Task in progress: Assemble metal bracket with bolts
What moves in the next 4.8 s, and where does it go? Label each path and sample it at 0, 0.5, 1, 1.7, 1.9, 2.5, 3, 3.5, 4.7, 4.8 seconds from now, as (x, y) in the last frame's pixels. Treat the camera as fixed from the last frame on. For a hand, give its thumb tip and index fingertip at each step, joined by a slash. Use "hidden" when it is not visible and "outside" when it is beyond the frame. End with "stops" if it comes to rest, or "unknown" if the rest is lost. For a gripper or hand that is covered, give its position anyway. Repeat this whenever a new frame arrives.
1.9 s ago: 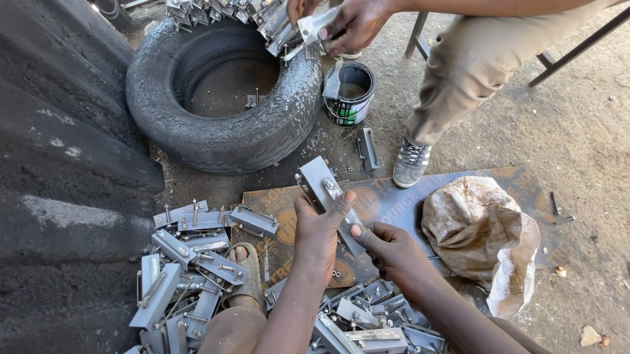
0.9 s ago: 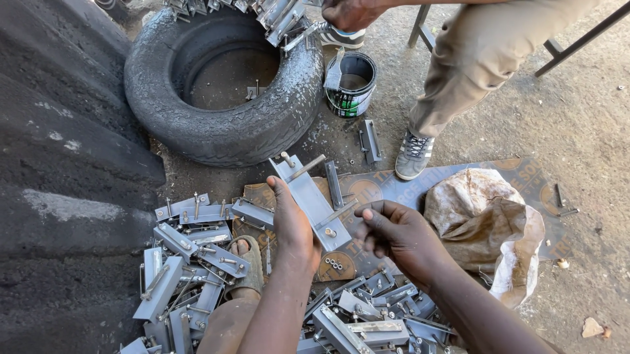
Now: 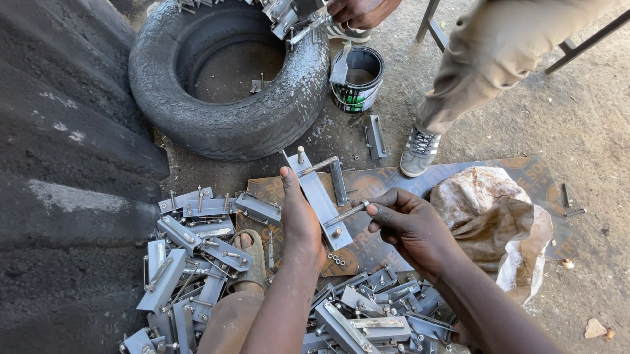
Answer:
gray angle bracket with bolts: (319, 200) (320, 202) (323, 202) (321, 201) (321, 201) (322, 203) (306, 200) (306, 201) (315, 203) (315, 204)
silver hex nut: (365, 205) (368, 208) (371, 209) (365, 211) (364, 211) (364, 213) (345, 203) hidden hidden hidden
silver hex nut: hidden hidden hidden hidden hidden hidden (383, 207) (364, 204) (353, 223) (353, 222)
left hand: (283, 160)/(310, 174) (287, 160)/(314, 175) (290, 160)/(319, 172) (286, 160)/(319, 171) (287, 158)/(317, 169) (289, 160)/(321, 172) (280, 163)/(297, 181) (285, 164)/(298, 189) (302, 162)/(306, 188) (303, 161)/(307, 187)
right hand: (369, 209)/(368, 208) (369, 212)/(361, 202) (375, 194)/(367, 208) (368, 205)/(368, 204) (375, 196)/(371, 219) (375, 197)/(370, 224) (382, 209)/(380, 195) (368, 204)/(353, 201) (356, 227)/(357, 219) (356, 226)/(358, 220)

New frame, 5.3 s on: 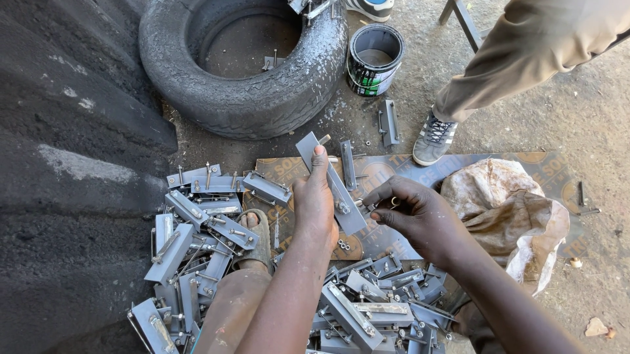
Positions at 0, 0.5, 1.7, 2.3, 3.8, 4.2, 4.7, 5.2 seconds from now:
gray angle bracket with bolts: (332, 184) (331, 185) (331, 182) (329, 182) (335, 183) (340, 183) (355, 194) (363, 197)
silver hex nut: hidden hidden (362, 204) hidden (369, 204) (381, 199) (393, 218) (397, 228)
silver hex nut: (371, 208) (369, 209) (369, 211) (364, 210) (366, 215) (353, 219) (360, 233) (365, 240)
silver hex nut: hidden hidden hidden hidden hidden (445, 184) (425, 176) (406, 168)
thin steel bolt: hidden hidden hidden hidden (393, 215) (434, 238) stops
left hand: (323, 140)/(322, 169) (321, 144)/(324, 171) (326, 139)/(325, 167) (319, 143)/(318, 168) (324, 142)/(331, 166) (306, 149)/(349, 165) (327, 153)/(366, 176) (336, 153)/(374, 183)
right hand: (369, 210)/(367, 202) (367, 214)/(367, 205) (373, 193)/(379, 218) (362, 208)/(364, 210) (362, 214)/(366, 206) (444, 152)/(435, 159) (420, 160)/(400, 170) (404, 171)/(403, 160)

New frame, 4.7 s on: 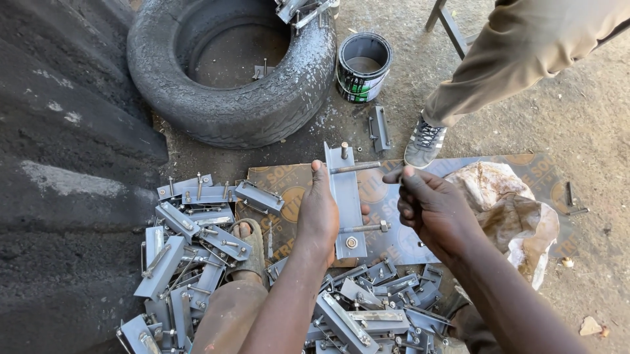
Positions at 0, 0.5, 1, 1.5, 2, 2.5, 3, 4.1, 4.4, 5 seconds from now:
silver hex nut: (384, 226) (388, 237) (387, 240) (386, 245) stops
silver hex nut: (351, 242) (356, 249) (355, 251) (354, 256) (351, 252) stops
silver hex nut: (414, 183) (395, 176) (396, 176) (398, 182) (395, 181) (396, 181) hidden (393, 182) stops
left hand: (316, 163)/(356, 184) (325, 163)/(363, 192) (326, 160)/(362, 191) (331, 162)/(362, 189) (327, 162)/(359, 189) (331, 164)/(361, 191) stops
right hand: (409, 168)/(389, 178) (394, 179)/(392, 168) (394, 176)/(389, 171) (401, 172)/(394, 185) (389, 185)/(387, 171) (396, 179)/(388, 184) (393, 179)/(390, 185) (399, 175)/(393, 177) (396, 179)/(392, 175) (386, 187)/(393, 173)

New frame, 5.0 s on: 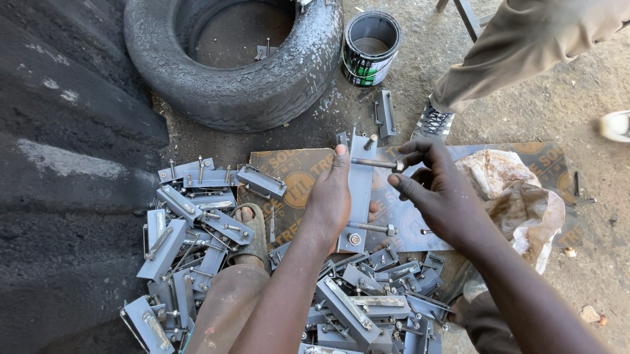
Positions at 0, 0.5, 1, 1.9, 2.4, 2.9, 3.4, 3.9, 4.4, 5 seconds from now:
gray angle bracket with bolts: (358, 193) (358, 193) (361, 194) (323, 166) (332, 169) (328, 177) (348, 194) (376, 196) (376, 201) (378, 202)
silver hex nut: (390, 230) (390, 232) (392, 234) (363, 155) (366, 160) (371, 187) (378, 212) hidden hidden hidden
silver hex nut: (354, 239) (353, 240) (355, 241) (364, 181) (372, 184) (355, 213) (381, 223) hidden hidden hidden
silver hex nut: (399, 166) (399, 167) (401, 168) (320, 123) (328, 127) (345, 135) (358, 161) hidden hidden hidden
silver hex nut: hidden hidden hidden hidden hidden hidden (421, 175) (408, 148) (401, 152) (403, 152)
left hand: (336, 145)/(371, 179) (338, 142)/(374, 178) (340, 143)/(373, 177) (286, 144)/(318, 149) (297, 151)/(330, 152) (296, 145)/(344, 160) (340, 149)/(344, 172) (387, 160)/(374, 181) (386, 162)/(370, 182) (392, 164)/(370, 179)
right hand: (394, 172)/(401, 157) (404, 160)/(398, 166) (414, 151)/(402, 179) (359, 231)/(358, 224) (335, 217)/(334, 213) (363, 182)/(363, 183) (421, 176)/(424, 177) (404, 153)/(410, 138) (397, 154)/(402, 147) (399, 155)/(404, 147)

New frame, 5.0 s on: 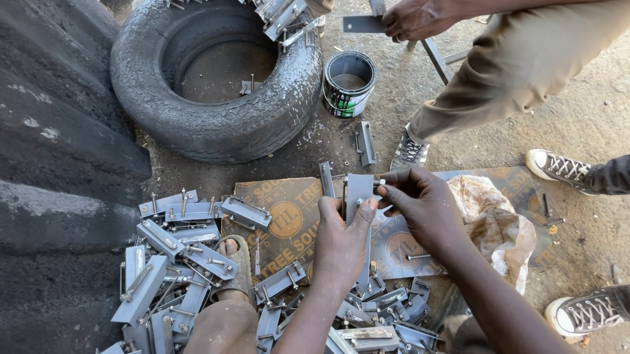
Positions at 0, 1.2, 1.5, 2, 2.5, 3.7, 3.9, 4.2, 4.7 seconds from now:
gray angle bracket with bolts: (360, 232) (355, 221) (355, 223) (357, 220) (352, 219) stops
left hand: (371, 196)/(351, 209) (364, 192)/(344, 202) (366, 194)/(343, 203) (370, 197)/(345, 205) (361, 188)/(342, 201) (361, 187)/(344, 200) (358, 187)/(343, 201) stops
right hand: (378, 186)/(383, 178) (376, 180)/(377, 171) (378, 175)/(375, 183) (384, 166)/(374, 190) (387, 164)/(374, 184) (375, 175)/(376, 179) (376, 174)/(385, 170) (377, 175)/(383, 174) (391, 164)/(381, 183)

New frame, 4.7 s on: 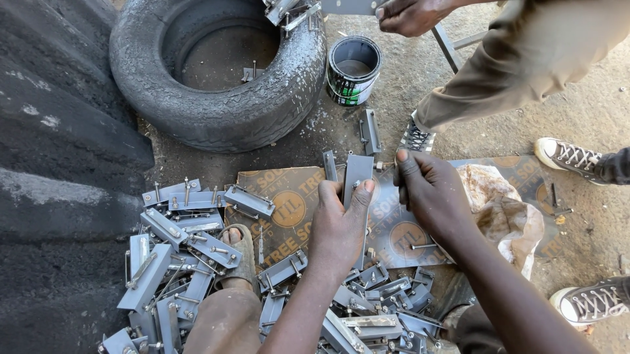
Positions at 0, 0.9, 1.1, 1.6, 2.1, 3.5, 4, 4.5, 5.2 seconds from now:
gray angle bracket with bolts: (356, 210) (332, 208) (324, 206) (307, 206) (166, 237) hidden hidden hidden hidden
bunch of small hex nuts: hidden hidden hidden hidden (298, 268) (327, 255) (322, 226) (322, 222) (325, 221)
left hand: (361, 176)/(348, 191) (330, 173)/(315, 187) (324, 174)/(308, 189) (318, 190)/(289, 193) (180, 232)/(159, 241) (325, 263)/(326, 266) (317, 234)/(315, 230) (318, 231)/(318, 227) (324, 224)/(326, 224)
right hand: (399, 152)/(389, 172) (350, 200)/(350, 209) (335, 219)/(332, 201) (310, 239)/(312, 199) (194, 253)/(211, 233) (333, 259)/(338, 255) (326, 227)/(325, 216) (325, 214)/(326, 217) (326, 224)/(328, 222)

